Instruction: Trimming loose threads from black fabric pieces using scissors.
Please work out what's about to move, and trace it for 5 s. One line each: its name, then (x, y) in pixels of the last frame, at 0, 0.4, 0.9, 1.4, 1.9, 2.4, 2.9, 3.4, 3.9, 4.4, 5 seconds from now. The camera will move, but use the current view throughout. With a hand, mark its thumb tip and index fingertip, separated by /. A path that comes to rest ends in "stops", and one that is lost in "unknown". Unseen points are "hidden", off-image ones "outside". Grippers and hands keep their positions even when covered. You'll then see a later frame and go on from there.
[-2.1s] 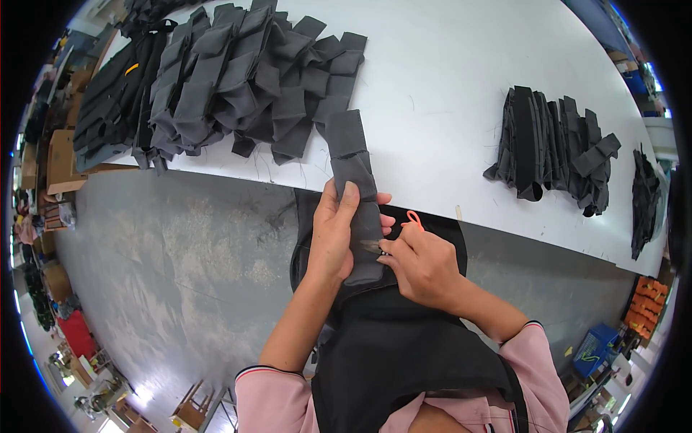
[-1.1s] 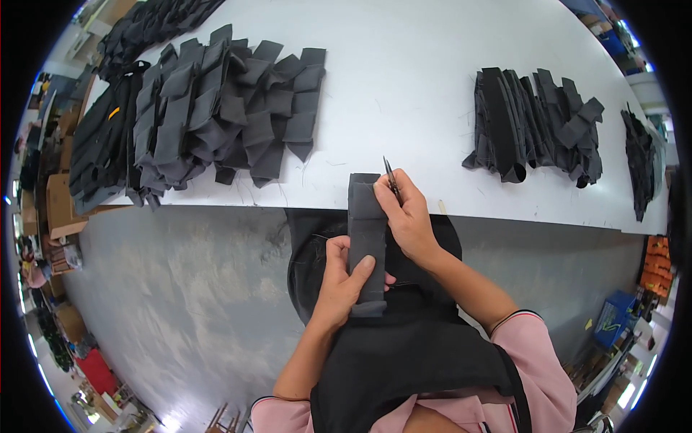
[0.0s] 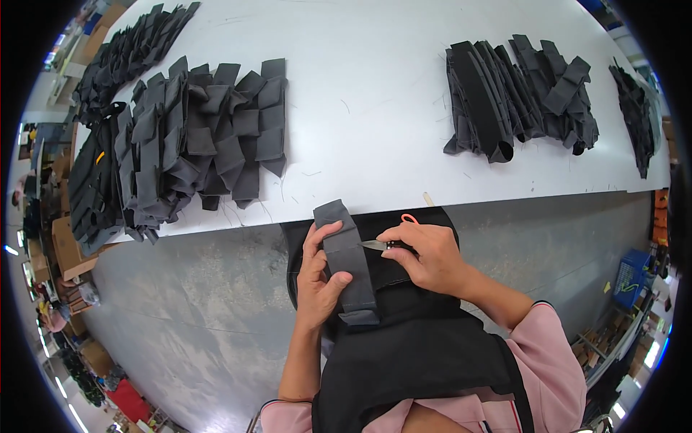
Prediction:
black thread snips with orange loop: (389, 246) (386, 248) (380, 251) (377, 252) (381, 241) (369, 298) (374, 232) (387, 227) (377, 232) (375, 237) (362, 238)
dark grey looped fabric strip: (349, 261) (352, 263) (354, 263) (355, 266) (356, 265) (333, 235) (337, 219) (334, 235) (339, 238) stops
left hand: (356, 276)/(350, 247) (366, 295)/(356, 246) (378, 307)/(356, 248) (378, 307)/(358, 252) (384, 295)/(361, 248) (299, 201)/(316, 195) (357, 256)/(345, 236) (334, 235)/(333, 228) (339, 241)/(338, 234) (344, 241)/(343, 236) (352, 244)/(346, 242)
right hand: (389, 253)/(385, 237) (388, 254)/(386, 239) (380, 258)/(379, 241) (378, 259)/(380, 244) (378, 250)/(379, 238) (375, 284)/(348, 278) (355, 247)/(357, 245) (386, 232)/(388, 215) (378, 239)/(377, 224) (379, 240)/(377, 228) (364, 245)/(361, 229)

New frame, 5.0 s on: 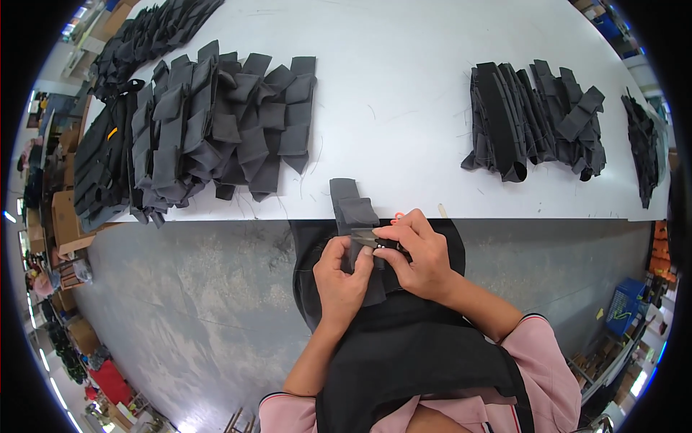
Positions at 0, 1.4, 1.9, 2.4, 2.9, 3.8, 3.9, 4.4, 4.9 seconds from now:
black thread snips with orange loop: (379, 241) (396, 240) (393, 250) (394, 256) (380, 262) (403, 255) (408, 271) (405, 275) (419, 237)
dark grey looped fabric strip: (358, 238) (349, 246) (348, 251) (349, 252) (353, 255) (335, 239) (331, 235) (334, 238) (335, 213)
left hand: (367, 247)/(361, 244) (335, 228)/(344, 224) (332, 229)/(340, 224) (337, 230)/(344, 224) (347, 231)/(354, 228) (316, 226)/(319, 219) (312, 226)/(315, 217) (316, 228)/(317, 218) (289, 205)/(319, 209)
right hand: (380, 249)/(380, 232) (383, 253)/(386, 233) (391, 258)/(394, 242) (391, 260)/(397, 248) (384, 269)/(387, 256) (402, 264)/(406, 249) (406, 278)/(409, 264) (404, 282)/(406, 268) (408, 246)/(411, 234)

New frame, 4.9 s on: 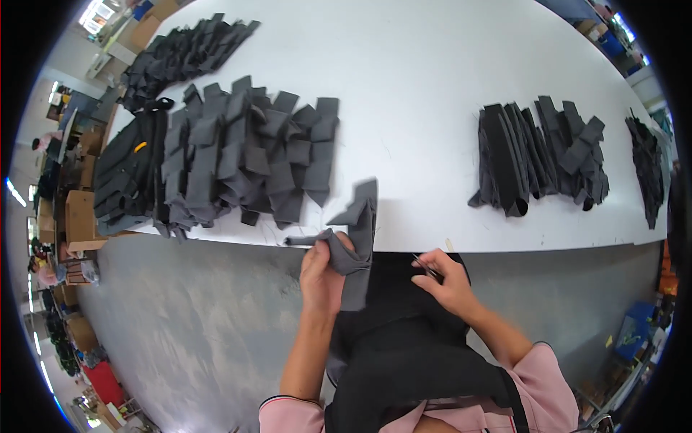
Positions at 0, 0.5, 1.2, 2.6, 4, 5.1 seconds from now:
black thread snips with orange loop: (427, 268) (498, 186) (512, 163) (411, 250) (396, 282) (421, 280)
dark grey looped fabric strip: (354, 244) (180, 147) (183, 161) stops
dark grey looped fabric strip with black band: (505, 159) (505, 159) (497, 153) (384, 279) (361, 306) (386, 256)
left hand: (312, 234)/(338, 240) (194, 177)/(187, 166) (335, 177)/(343, 159) (354, 226)/(366, 253) (365, 242)/(380, 272) (383, 282)/(381, 252)
right hand: (417, 276)/(420, 265) (491, 185)/(493, 179) (487, 167)/(503, 147) (410, 263)/(407, 237) (408, 284)/(400, 273) (413, 265)/(410, 263)

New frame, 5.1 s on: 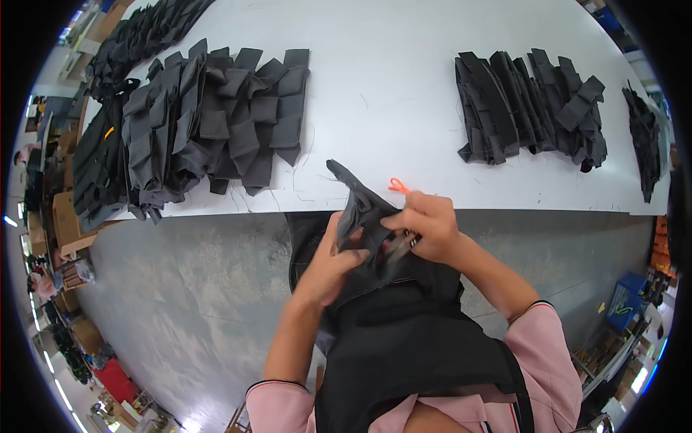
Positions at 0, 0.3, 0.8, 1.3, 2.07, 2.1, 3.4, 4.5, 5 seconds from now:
black thread snips with orange loop: (407, 242) (392, 220) (394, 228) (401, 225) (385, 217) (378, 222) (383, 263) (381, 265) (385, 241)
dark grey looped fabric strip with black band: (364, 216) (344, 211) (354, 206) (357, 206) (334, 212) (330, 211) (332, 205) (333, 203) (326, 203)
left hand: (363, 246)/(359, 212) (358, 239)/(344, 212) (366, 240)/(355, 216) (366, 241)/(358, 216) (355, 217)/(344, 197) (350, 212)/(341, 195) (318, 211)/(346, 191) (320, 214)/(346, 192) (326, 225)/(346, 196)
right hand: (397, 225)/(393, 224) (396, 237)/(389, 216) (404, 233)/(396, 216) (409, 234)/(404, 218) (383, 231)/(384, 214) (374, 233)/(377, 217) (385, 268)/(386, 254) (382, 270)/(382, 258) (385, 250)/(388, 232)

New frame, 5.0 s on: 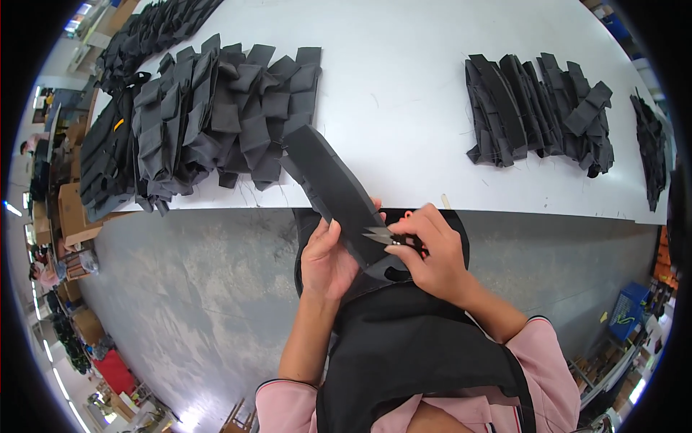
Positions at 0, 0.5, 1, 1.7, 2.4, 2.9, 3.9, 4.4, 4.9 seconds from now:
black thread snips with orange loop: (394, 238) (373, 235) (394, 246) (398, 236) (381, 254) (363, 261) (401, 241) (389, 216) (399, 220)
dark grey looped fabric strip with black band: (336, 198) (337, 200) (336, 199) (350, 210) (340, 226) (350, 226) (335, 230) (348, 237) (353, 238)
left hand: (335, 220)/(356, 192) (334, 225)/(351, 197) (328, 220)/(347, 198) (331, 223)/(353, 210) (338, 225)/(347, 239) (352, 229)/(355, 244) (324, 225)/(348, 219) (340, 229)/(358, 227) (352, 231)/(363, 231)
right hand: (393, 247)/(397, 229) (383, 245)/(380, 230) (397, 250)/(396, 235) (400, 244)/(401, 227) (382, 267)/(377, 245) (368, 268)/(362, 253) (396, 252)/(397, 225) (390, 223)/(390, 204) (397, 226)/(395, 209)

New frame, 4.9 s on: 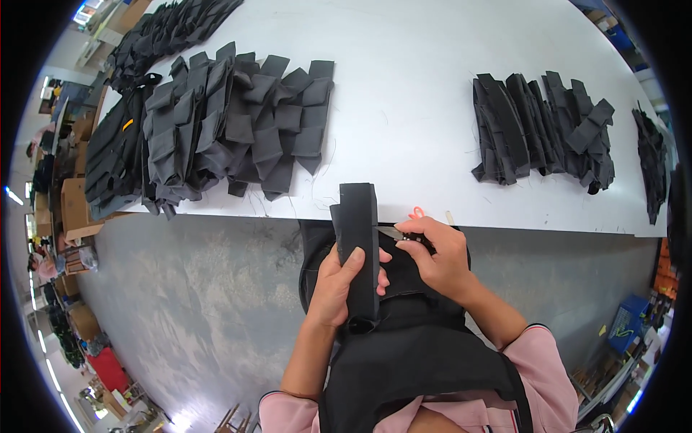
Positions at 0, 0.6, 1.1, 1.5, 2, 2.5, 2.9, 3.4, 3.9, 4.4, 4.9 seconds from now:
black thread snips with orange loop: (404, 235) (379, 237) (383, 243) (410, 211) (411, 193) (419, 216) (418, 218) (413, 214) (429, 223) (425, 208) (405, 191)
dark grey looped fabric strip with black band: (359, 251) (363, 256) (365, 256) (380, 268) (375, 260) (377, 269) (376, 270) (368, 265) (356, 238) (362, 235) (372, 247)
left hand: (359, 244)/(369, 245) (382, 269)/(378, 245) (384, 273)/(379, 245) (372, 254)/(382, 225) (363, 235)/(380, 206) (367, 245)/(392, 221) (369, 248)/(390, 224) (385, 255)/(386, 224) (380, 242)/(368, 210) (385, 242)/(378, 207) (379, 242)/(382, 233)
right hand: (402, 240)/(400, 224) (383, 247)/(379, 231) (390, 250)/(385, 235) (385, 230)/(388, 222) (401, 210)/(401, 186) (430, 219)/(423, 202) (430, 224)/(423, 208) (400, 223)/(406, 215) (420, 230)/(427, 211) (407, 215)/(408, 205) (395, 200)/(398, 197)

